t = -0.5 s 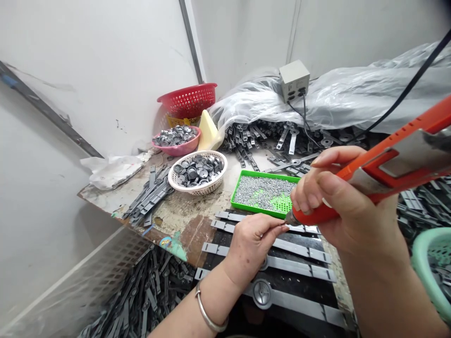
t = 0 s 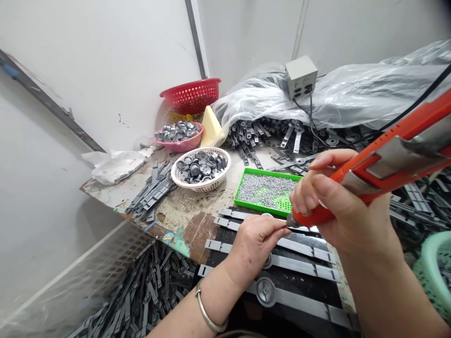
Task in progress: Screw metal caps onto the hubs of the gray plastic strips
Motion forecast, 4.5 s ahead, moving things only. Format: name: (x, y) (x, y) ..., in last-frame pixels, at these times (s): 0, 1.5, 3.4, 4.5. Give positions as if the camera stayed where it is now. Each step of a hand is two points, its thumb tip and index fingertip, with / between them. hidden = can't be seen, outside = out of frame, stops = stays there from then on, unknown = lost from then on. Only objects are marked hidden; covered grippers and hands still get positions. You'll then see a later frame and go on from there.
orange electric screwdriver: (381, 169) (287, 168) hidden (328, 155)
left hand: (292, 234)/(292, 230) (289, 254)/(263, 218) (287, 253)/(263, 218) (286, 251)/(263, 217)
right hand: (310, 178)/(319, 168) (256, 176)/(266, 178) unknown

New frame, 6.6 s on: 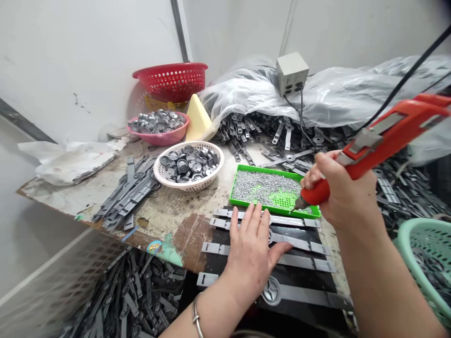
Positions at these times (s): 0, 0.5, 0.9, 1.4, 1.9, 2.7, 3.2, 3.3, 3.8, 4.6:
orange electric screwdriver: (370, 147) (393, 207) (384, 226) (327, 186) (316, 184) (314, 187) (307, 182) (305, 181) (319, 155) (310, 159)
left hand: (291, 244)/(269, 213) (278, 251)/(277, 254) (277, 266)/(279, 266) (302, 304)/(277, 245) (304, 301)/(275, 244) unknown
right hand: (315, 155)/(325, 166) (317, 195)/(332, 213) (301, 220)/(317, 233) (278, 193)/(286, 202) (272, 192)/(279, 200) (269, 195)/(278, 202) (267, 191)/(274, 204) (267, 190)/(274, 203) (283, 161)/(293, 170) (281, 163)/(288, 170)

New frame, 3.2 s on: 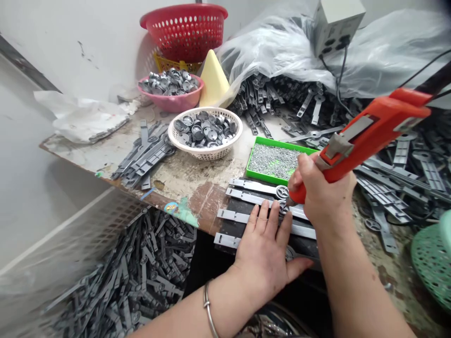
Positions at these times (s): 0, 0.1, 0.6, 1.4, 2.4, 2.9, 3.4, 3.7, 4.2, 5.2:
orange electric screwdriver: (356, 144) (353, 143) (378, 111) (350, 125) (397, 108) (410, 161) (381, 169) (380, 171) (368, 170) (369, 126)
right hand: (298, 155)/(303, 171) (298, 154)/(303, 170) (324, 120)/(331, 133) (312, 130)/(317, 139) (338, 118)/(342, 132) (324, 172)/(331, 183) (307, 180)/(315, 185) (306, 180)/(315, 184) (301, 176)/(310, 184) (329, 129)/(333, 138)

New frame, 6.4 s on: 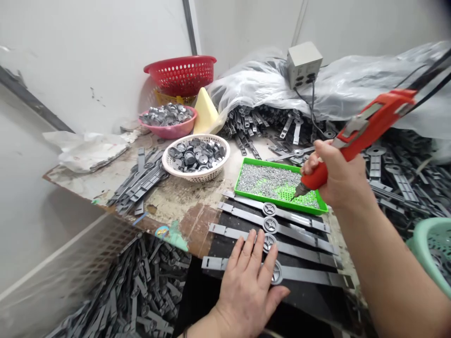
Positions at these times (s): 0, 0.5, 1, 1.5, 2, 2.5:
orange electric screwdriver: (354, 140) (358, 217) (351, 229) (349, 233) (345, 242) (339, 246)
left hand: (286, 287)/(279, 247) (294, 322)/(290, 277) (290, 315)/(287, 276) (289, 312)/(287, 276) (287, 307)/(287, 274) (279, 297)/(287, 273)
right hand: (315, 143)/(322, 151) (295, 221)/(305, 222) (289, 235)/(298, 230) (287, 238)/(298, 233) (289, 239)/(299, 236) (287, 240)/(298, 239)

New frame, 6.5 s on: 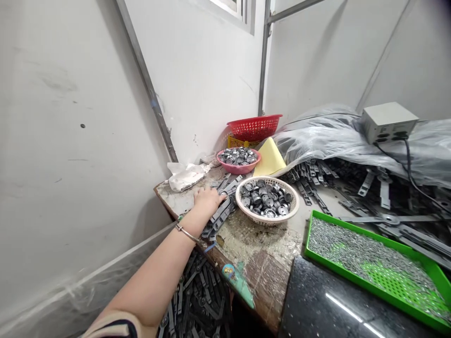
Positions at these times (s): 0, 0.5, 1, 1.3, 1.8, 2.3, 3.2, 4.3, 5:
round metal cap: hidden hidden hidden hidden hidden hidden (379, 332) (362, 327) (362, 327)
round metal cap: hidden hidden hidden hidden hidden hidden hidden (388, 326) outside
round metal cap: hidden hidden hidden hidden hidden hidden hidden outside (334, 321)
left hand: (225, 195)/(218, 190) (279, 203)/(275, 190) (270, 196)/(271, 190) (270, 200)/(271, 192) (283, 194)/(285, 185) (390, 337)/(415, 330) outside/(394, 328) outside outside

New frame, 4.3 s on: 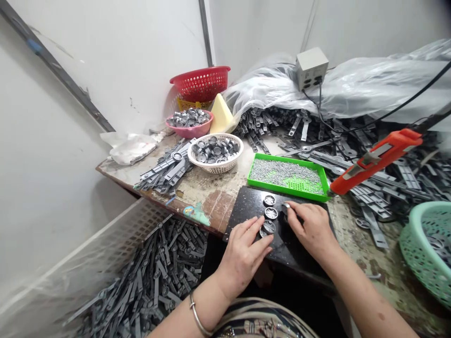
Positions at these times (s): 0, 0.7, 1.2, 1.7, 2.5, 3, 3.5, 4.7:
round metal cap: (269, 200) (269, 200) (268, 199) (285, 192) (296, 187) (287, 195) (282, 201) (282, 201)
round metal cap: (271, 213) (271, 213) (271, 213) (272, 214) hidden hidden (282, 214) (282, 214)
round metal cap: (286, 208) (285, 218) stops
round metal cap: (268, 228) (256, 216) (250, 209) (250, 207) stops
left hand: (269, 247)/(274, 237) (252, 227)/(257, 225) (252, 224)/(256, 217) (269, 218)/(273, 210) (290, 199)/(284, 189) (302, 248)/(296, 217) (278, 227)/(274, 200) (271, 221)/(270, 202)
right hand: (289, 210)/(284, 204) (297, 205)/(290, 200) (280, 206)/(272, 201) (282, 196)/(278, 191) (298, 188)/(294, 182) (289, 193)/(286, 190) (291, 201)/(288, 199) (352, 168)/(357, 163)

